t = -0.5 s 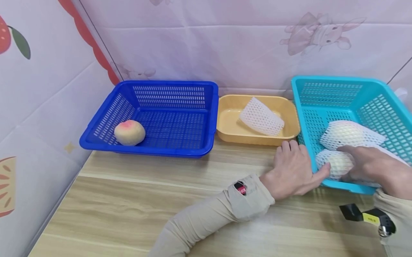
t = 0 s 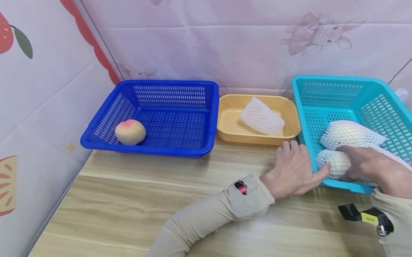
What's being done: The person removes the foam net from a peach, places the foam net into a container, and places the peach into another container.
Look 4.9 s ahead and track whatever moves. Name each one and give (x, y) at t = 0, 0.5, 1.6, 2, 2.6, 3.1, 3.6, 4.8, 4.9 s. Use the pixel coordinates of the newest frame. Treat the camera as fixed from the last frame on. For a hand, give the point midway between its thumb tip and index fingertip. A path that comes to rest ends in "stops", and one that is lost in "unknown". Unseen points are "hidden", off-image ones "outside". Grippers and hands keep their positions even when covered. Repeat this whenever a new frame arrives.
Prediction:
pale yellow peach: hidden (336, 157) (339, 138) (336, 136) (319, 135) (282, 147) (261, 162) (253, 182) (253, 182)
white foam net: hidden (333, 156) (334, 136) (331, 134) (313, 133) (281, 146) (262, 162) (254, 183) (254, 183)
left hand: (309, 164) (310, 164) (304, 162) (288, 154) (273, 140) (262, 143) (250, 163) (243, 180) (243, 180)

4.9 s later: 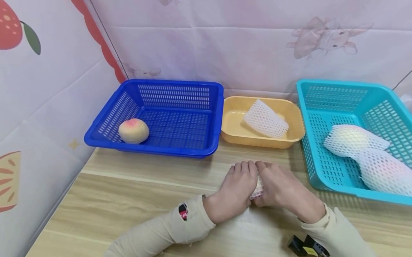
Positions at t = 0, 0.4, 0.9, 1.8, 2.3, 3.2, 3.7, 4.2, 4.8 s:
pale yellow peach: (256, 183) (254, 182) (252, 181) (263, 163) (268, 148) (259, 147) (255, 144) (247, 132) (243, 130)
white foam net: (257, 185) (255, 183) (251, 181) (257, 161) (262, 150) (255, 148) (251, 145) (251, 133) (249, 131)
left hand: (246, 181) (246, 179) (242, 179) (233, 153) (242, 151) (243, 146) (240, 141) (226, 131) (226, 129)
right hand: (253, 186) (248, 183) (249, 181) (260, 164) (266, 149) (257, 148) (254, 141) (269, 138) (276, 134)

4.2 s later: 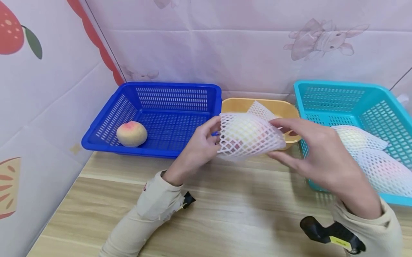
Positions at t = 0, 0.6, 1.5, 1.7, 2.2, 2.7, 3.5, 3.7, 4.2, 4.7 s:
pale yellow peach: (245, 133) (241, 132) (235, 129) (233, 127) (227, 125) (223, 123) (210, 113) stops
white foam net: (249, 135) (247, 133) (249, 131) (250, 129) (253, 126) (255, 123) (259, 117) stops
left hand: (225, 133) (224, 131) (221, 126) (221, 124) (217, 121) (213, 118) (200, 109) stops
right hand: (267, 140) (274, 136) (279, 133) (281, 131) (284, 128) (285, 126) (286, 123) (285, 123) (281, 120) (280, 120)

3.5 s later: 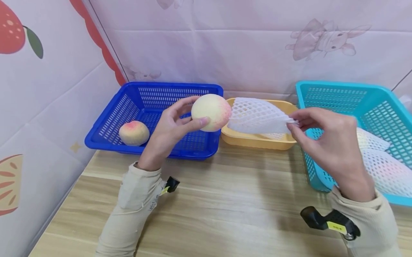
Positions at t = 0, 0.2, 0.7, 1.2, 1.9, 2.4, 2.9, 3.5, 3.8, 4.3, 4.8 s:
pale yellow peach: (211, 113) (212, 113) (214, 115) (213, 115) (213, 115) (215, 115) (214, 115) (199, 119) (193, 122) (187, 125) (184, 127)
white foam net: (259, 116) (259, 116) (256, 117) (257, 116) (251, 119) (244, 125) (254, 125) stops
left hand: (201, 109) (202, 109) (203, 110) (203, 110) (203, 110) (204, 111) (204, 110) (190, 114) (186, 118) (180, 121) (177, 123)
right hand: (287, 123) (285, 122) (282, 120) (281, 120) (270, 124) (257, 129) (248, 137) (244, 130) (225, 128) (216, 135) (216, 136)

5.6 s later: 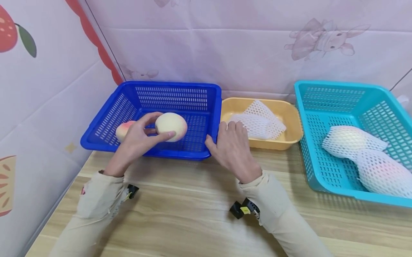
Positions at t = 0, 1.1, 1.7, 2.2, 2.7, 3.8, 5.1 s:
pale yellow peach: (171, 127) (161, 136) (159, 138) (157, 139) hidden (154, 140) (154, 140)
left hand: (165, 124) (160, 132) (158, 135) (158, 133) (165, 129) (199, 130) (259, 139)
right hand: (213, 137) (212, 137) (212, 137) (212, 136) (211, 137) (228, 128) (293, 128)

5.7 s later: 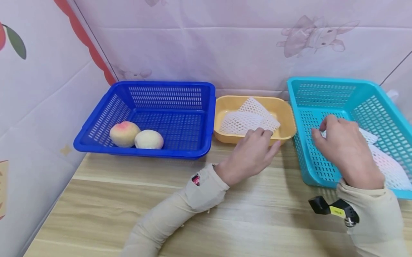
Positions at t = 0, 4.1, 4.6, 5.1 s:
left hand: (272, 141) (304, 161) stops

